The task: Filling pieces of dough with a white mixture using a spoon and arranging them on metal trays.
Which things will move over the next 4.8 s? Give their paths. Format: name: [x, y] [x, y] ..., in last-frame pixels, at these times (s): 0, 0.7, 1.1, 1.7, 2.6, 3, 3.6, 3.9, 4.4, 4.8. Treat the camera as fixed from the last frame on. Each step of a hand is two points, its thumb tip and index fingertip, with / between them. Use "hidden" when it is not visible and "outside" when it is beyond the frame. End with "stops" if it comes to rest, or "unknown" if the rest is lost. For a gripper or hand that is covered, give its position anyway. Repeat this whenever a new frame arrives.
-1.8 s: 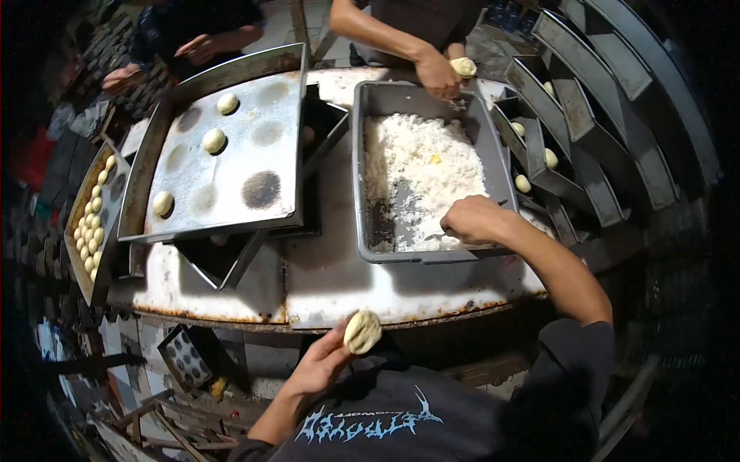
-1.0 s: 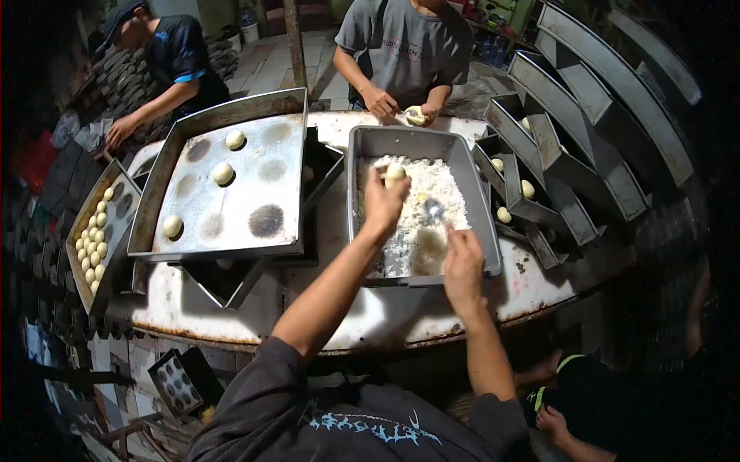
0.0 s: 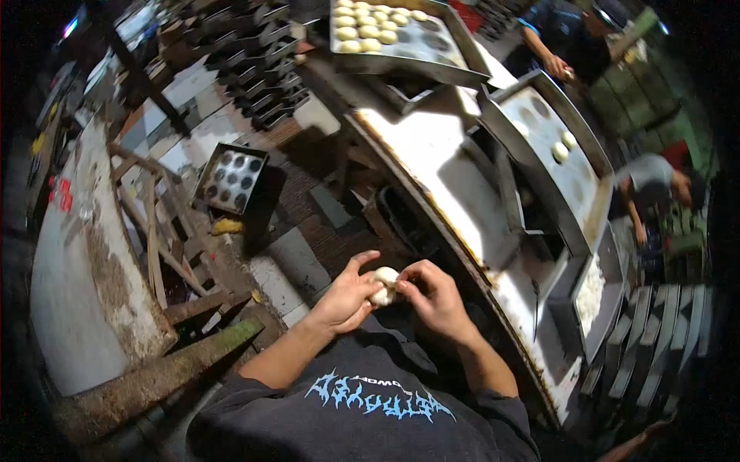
metal spoon: [535, 305] [535, 305] [535, 305] [535, 305] [535, 305] [535, 305] [599, 267] [601, 282] [603, 305] [598, 312]
pale dough ball: [384, 285] [407, 161] [441, 150] hidden hidden [552, 174] stops
pale dough ball: hidden [405, 59] [405, 59] [397, 83] [443, 195] [471, 292] [539, 330] [539, 311] [587, 294] [590, 293]
left hand: [382, 281]/[381, 256] [406, 165]/[403, 156] [440, 156]/[448, 138] [381, 84]/[401, 88] [441, 194]/[443, 184] [458, 278]/[477, 276] [531, 346]/[541, 324] [541, 311]/[536, 308] [586, 288]/[584, 287] [599, 287]/[592, 284]
right hand: [398, 289]/[399, 281] [406, 187]/[412, 178] [444, 157]/[440, 157] [430, 189]/[434, 193] [538, 165]/[542, 173] [523, 252]/[520, 252] [593, 292]/[595, 285] [575, 297]/[574, 297] [603, 317]/[600, 314] [583, 329]/[594, 318]

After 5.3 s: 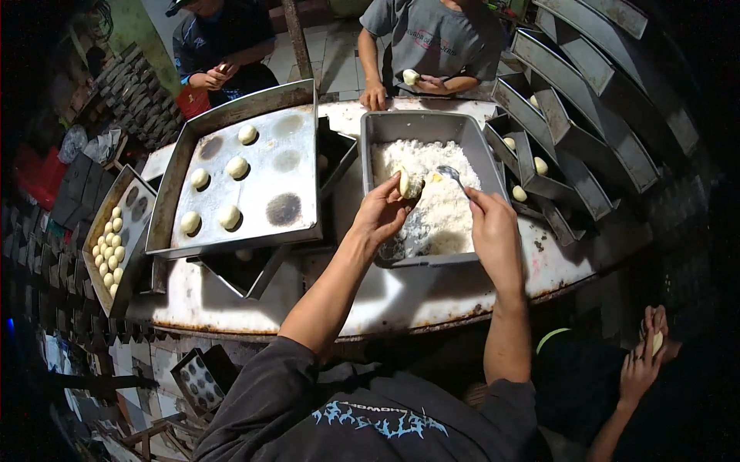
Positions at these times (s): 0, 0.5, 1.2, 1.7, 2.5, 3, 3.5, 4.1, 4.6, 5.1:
metal spoon: [453, 178] [424, 232] [440, 200] [376, 278] [376, 294] stops
pale dough ball: [408, 184] [415, 202] [392, 165] [303, 281] [202, 399] [188, 338] hidden hidden [217, 275] [295, 208]
pale dough ball: [119, 253] [119, 253] [119, 253] [119, 253] [119, 253] [119, 253] [119, 253] [119, 241] [96, 258] [186, 363]
left hand: [394, 173]/[410, 175] [401, 194]/[408, 191] [399, 155]/[391, 157] [307, 283]/[295, 267] [197, 403]/[191, 386] [189, 336]/[187, 328] [160, 317]/[145, 293] [129, 254]/[129, 242] [97, 263]/[93, 252] [168, 368]/[178, 348]
right hand: [477, 204]/[473, 191] [432, 253]/[428, 238] [452, 236]/[450, 219] [402, 294]/[399, 283] [212, 414]/[203, 406] [197, 348]/[192, 339] [199, 317]/[200, 311] [252, 292]/[261, 286] [208, 276]/[212, 263] [274, 199]/[286, 191]

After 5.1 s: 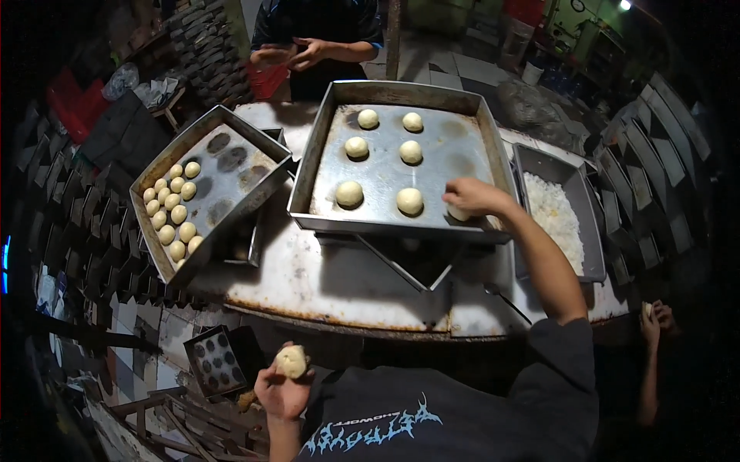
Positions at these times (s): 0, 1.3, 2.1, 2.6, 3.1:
metal spoon: [506, 301] hidden [574, 221] [534, 297] [498, 340]
pale dough ball: [290, 362] [518, 295] [551, 222] [530, 238] [377, 386]
left hand: [268, 369]/[286, 343] [520, 300]/[516, 284] [541, 225]/[545, 222] [537, 243]/[516, 233] [380, 387]/[359, 371]
right hand: [443, 195]/[449, 191] [527, 228]/[525, 230] [563, 250]/[566, 232] [531, 317]/[531, 303] [390, 385]/[388, 375]

